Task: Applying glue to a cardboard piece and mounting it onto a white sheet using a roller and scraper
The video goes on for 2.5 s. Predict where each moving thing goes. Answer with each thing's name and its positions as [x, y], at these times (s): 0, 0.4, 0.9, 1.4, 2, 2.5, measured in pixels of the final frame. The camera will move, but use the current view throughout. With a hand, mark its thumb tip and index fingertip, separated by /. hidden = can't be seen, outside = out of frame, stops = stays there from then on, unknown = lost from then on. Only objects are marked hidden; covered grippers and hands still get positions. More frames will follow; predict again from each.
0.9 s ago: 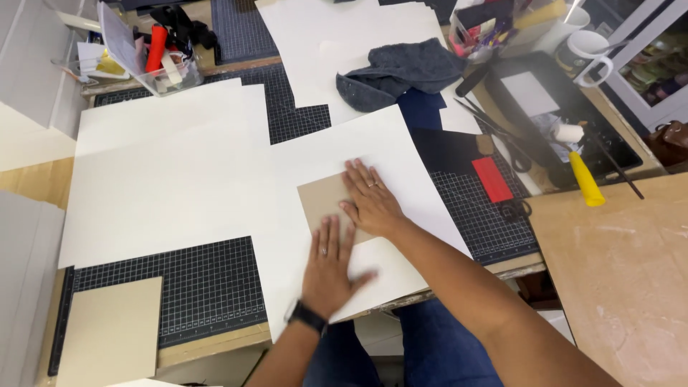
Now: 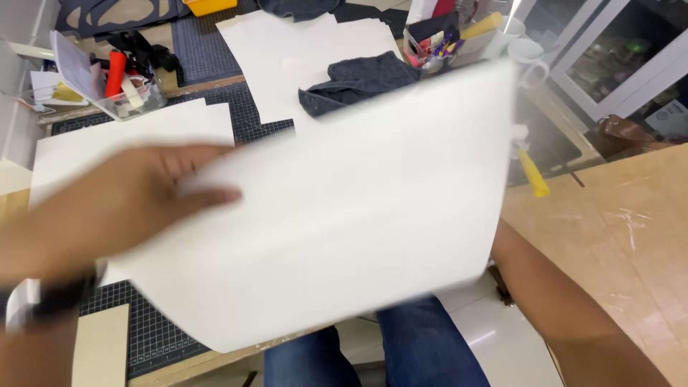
large white sheet: [333, 215] [327, 227] [312, 223] [312, 223] [324, 234] [323, 234]
red plastic scraper: [447, 174] [448, 172] [349, 222] [310, 152] [382, 236] [340, 227]
left hand: [258, 190]/[287, 180] [249, 160]/[245, 122] [363, 270]/[343, 233] [340, 322]/[327, 278] [321, 290]/[290, 255] [345, 270]/[324, 236]
right hand: [434, 182]/[443, 161] [440, 183]/[455, 166] [376, 225]/[349, 218] [324, 156]/[314, 148] [383, 230]/[386, 206] [367, 230]/[343, 224]

